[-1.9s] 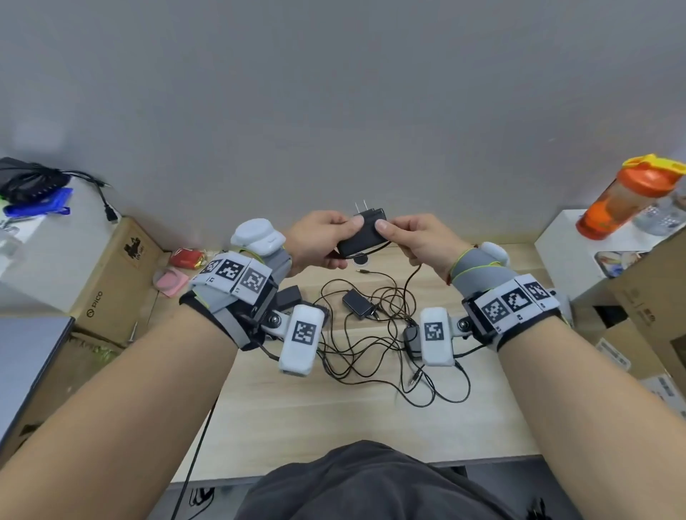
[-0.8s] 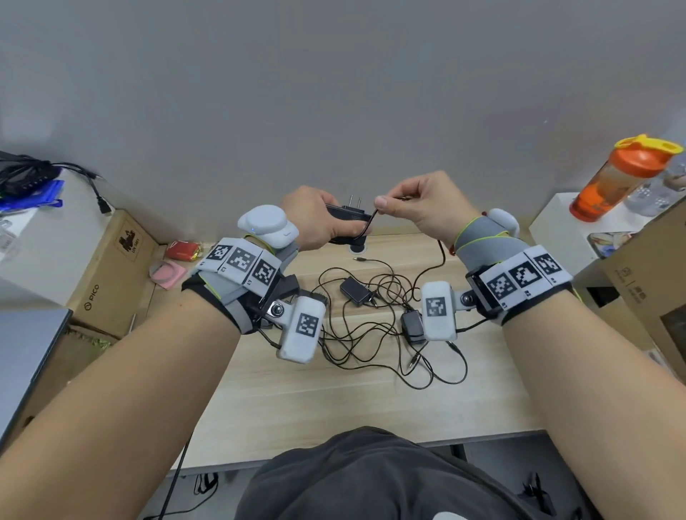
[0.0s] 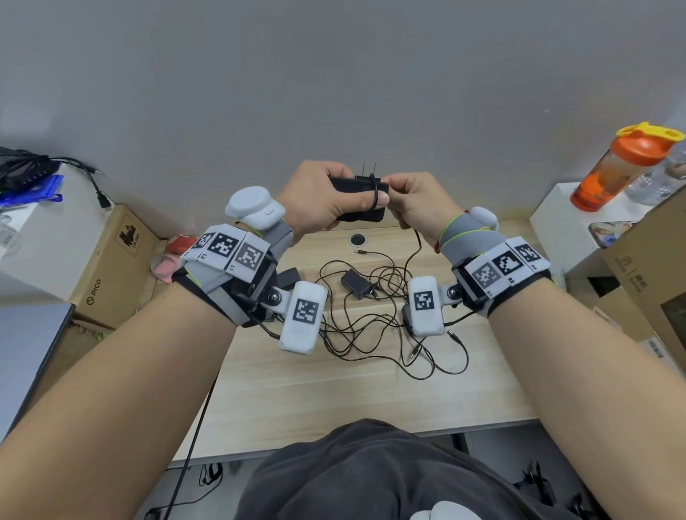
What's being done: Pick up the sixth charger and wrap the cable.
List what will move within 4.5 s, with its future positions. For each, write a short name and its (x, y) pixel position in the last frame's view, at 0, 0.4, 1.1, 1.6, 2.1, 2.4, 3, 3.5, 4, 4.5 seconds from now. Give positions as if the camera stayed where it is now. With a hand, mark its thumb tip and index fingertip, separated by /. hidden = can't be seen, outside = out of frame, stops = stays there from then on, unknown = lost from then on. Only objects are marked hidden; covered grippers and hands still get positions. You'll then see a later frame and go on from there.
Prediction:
black charger with cable: (360, 199) (337, 185) (353, 210) (367, 202) (346, 174) (341, 193) (366, 195) (347, 166) (341, 203) (361, 207)
left hand: (384, 199)/(357, 197) (362, 177)/(336, 184) (379, 216)/(351, 210) (390, 206)/(365, 198) (370, 166)/(334, 170) (365, 194)/(332, 188) (386, 202)/(353, 189) (373, 159)/(334, 164) (364, 204)/(329, 197) (385, 213)/(351, 200)
right hand: (372, 184)/(375, 202) (352, 212)/(347, 224) (365, 187)/(377, 187) (375, 177)/(381, 193) (353, 198)/(349, 215) (357, 179)/(357, 192) (381, 160)/(378, 173) (347, 196)/(339, 210) (358, 186)/(361, 193) (376, 172)/(379, 182)

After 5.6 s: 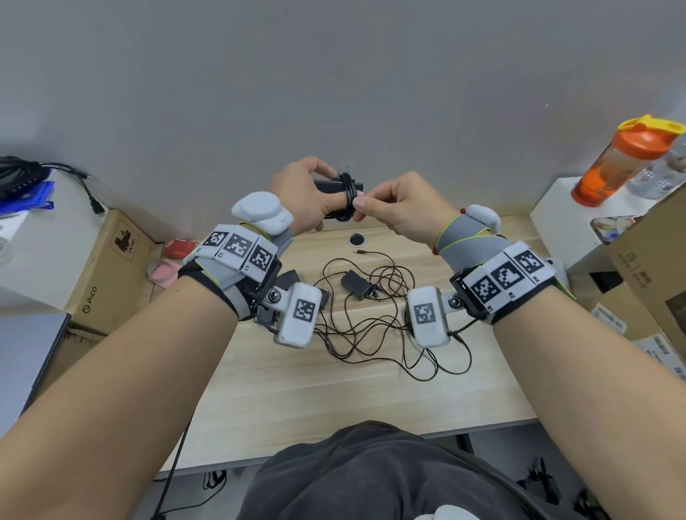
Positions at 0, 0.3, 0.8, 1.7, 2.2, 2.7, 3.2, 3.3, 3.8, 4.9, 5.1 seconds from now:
black charger with cable: (340, 196) (346, 203) (355, 201) (350, 200) (357, 190) (359, 193) (359, 193) (359, 192) (355, 201) (364, 217) (368, 217)
left hand: (359, 191)/(336, 179) (362, 204)/(357, 197) (366, 202)/(359, 181) (361, 206)/(348, 190) (361, 195)/(354, 176) (362, 194)/(358, 181) (360, 195)/(358, 183) (356, 193)/(356, 183) (352, 189)/(357, 198) (388, 183)/(373, 211) (394, 210)/(381, 210)
right hand: (353, 196)/(355, 218) (355, 195)/(369, 209) (367, 200)/(374, 203) (361, 196)/(367, 221) (362, 193)/(382, 205) (372, 185)/(386, 174) (373, 191)/(383, 172) (364, 193)/(377, 172) (373, 186)/(371, 180) (382, 181)/(392, 181) (386, 178)/(397, 180)

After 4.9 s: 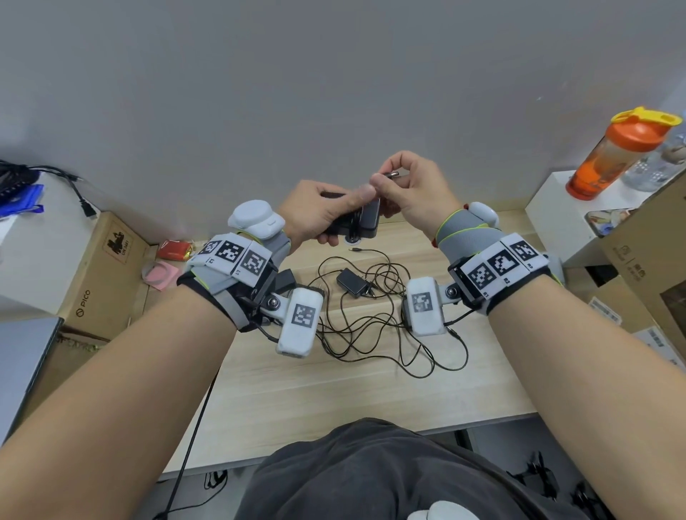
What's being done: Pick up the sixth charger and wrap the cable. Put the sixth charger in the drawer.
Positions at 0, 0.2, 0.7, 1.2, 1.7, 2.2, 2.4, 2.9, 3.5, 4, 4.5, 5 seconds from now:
black charger with cable: (355, 215) (359, 215) (358, 208) (352, 205) (383, 260) (445, 301) (495, 332) (578, 443) (577, 481) (565, 477) (563, 480) hidden
left hand: (377, 181)/(364, 209) (384, 208)/(372, 208) (387, 211)/(364, 195) (360, 183)/(343, 199) (382, 234)/(380, 256) (447, 314)/(435, 289) (498, 357)/(484, 322) (561, 441)/(548, 431) (508, 481)/(493, 478) unknown
right hand: (373, 179)/(382, 178) (376, 175)/(387, 177) (371, 186)/(378, 196) (380, 202)/(364, 207) (393, 250)/(386, 263) (447, 293)/(438, 296) (500, 327)/(487, 329) (577, 438)/(577, 440) (585, 479)/(597, 470) (578, 476)/(581, 461) (577, 478)/(576, 462) (554, 460)/(547, 463)

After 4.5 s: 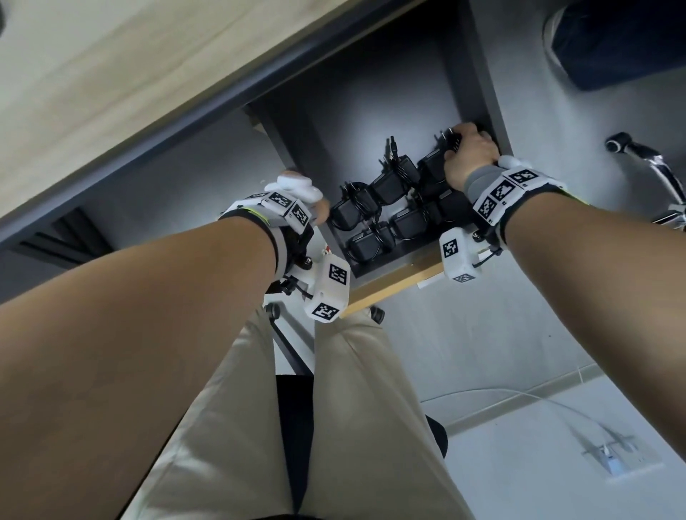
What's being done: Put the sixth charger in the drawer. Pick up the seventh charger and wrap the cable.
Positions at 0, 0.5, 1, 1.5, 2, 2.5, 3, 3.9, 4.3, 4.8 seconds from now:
left hand: (318, 201)/(304, 197) (330, 185)/(326, 186) outside outside outside unknown
right hand: (455, 154)/(460, 131) (395, 141)/(388, 149) outside unknown

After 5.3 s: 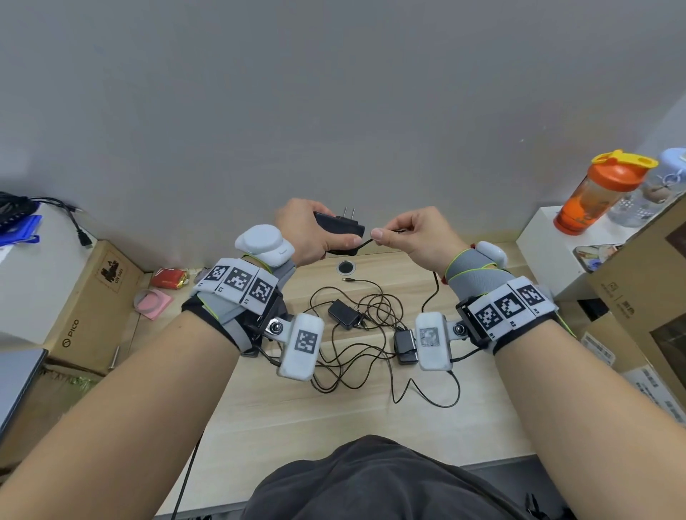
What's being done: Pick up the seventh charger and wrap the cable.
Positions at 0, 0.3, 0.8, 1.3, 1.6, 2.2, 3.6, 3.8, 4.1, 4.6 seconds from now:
black charger with cable: (340, 233) (351, 246) (360, 235) (326, 218) (339, 240) (361, 239) (369, 221) (351, 200) (337, 211) (364, 238)
left hand: (366, 237)/(339, 224) (368, 254)/(351, 239) (379, 245)/(363, 231) (350, 215)/(326, 211) (358, 245)/(338, 229) (380, 250)/(364, 231) (386, 230)/(364, 211) (375, 201)/(347, 193) (360, 214)/(332, 202) (380, 251)/(360, 227)
right hand: (369, 232)/(377, 244) (367, 225)/(382, 229) (374, 212)/(374, 233) (349, 234)/(348, 250) (359, 211)/(363, 225) (379, 202)/(379, 216) (382, 201)/(380, 220) (364, 218)/(357, 238) (358, 225)/(359, 241) (379, 201)/(385, 210)

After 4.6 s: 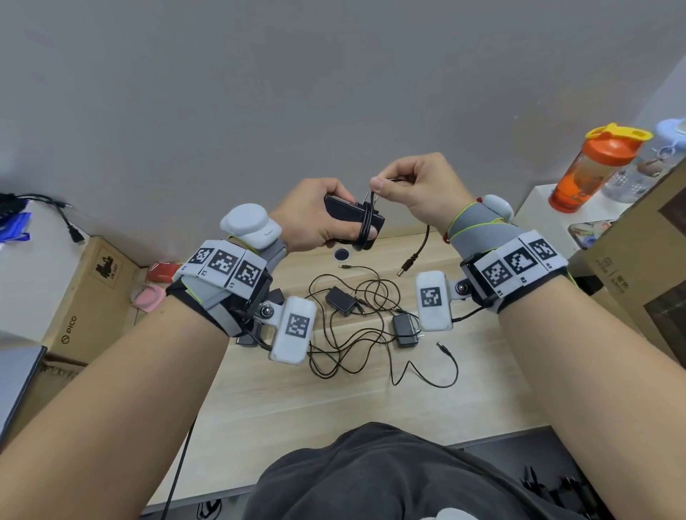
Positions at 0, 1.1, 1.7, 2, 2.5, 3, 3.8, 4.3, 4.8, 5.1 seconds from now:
black charger with cable: (355, 221) (335, 212) (345, 223) (341, 223) (342, 216) (347, 217) (347, 211) (350, 213) (347, 210) (342, 217)
left hand: (372, 233)/(351, 210) (354, 221)/(329, 202) (355, 227)/(358, 214) (358, 224)/(355, 219) (339, 202)/(341, 212) (348, 209)/(360, 210) (354, 217)/(362, 200) (357, 213)/(364, 199) (350, 199)/(359, 197) (354, 183)/(362, 206)
right hand: (368, 183)/(375, 191) (344, 225)/(361, 234) (355, 206)/(369, 214) (370, 197)/(363, 193) (346, 213)/(356, 235) (353, 214)/(375, 212) (361, 216)/(369, 194) (363, 204)/(371, 187) (360, 201)/(362, 188) (364, 208)/(360, 195)

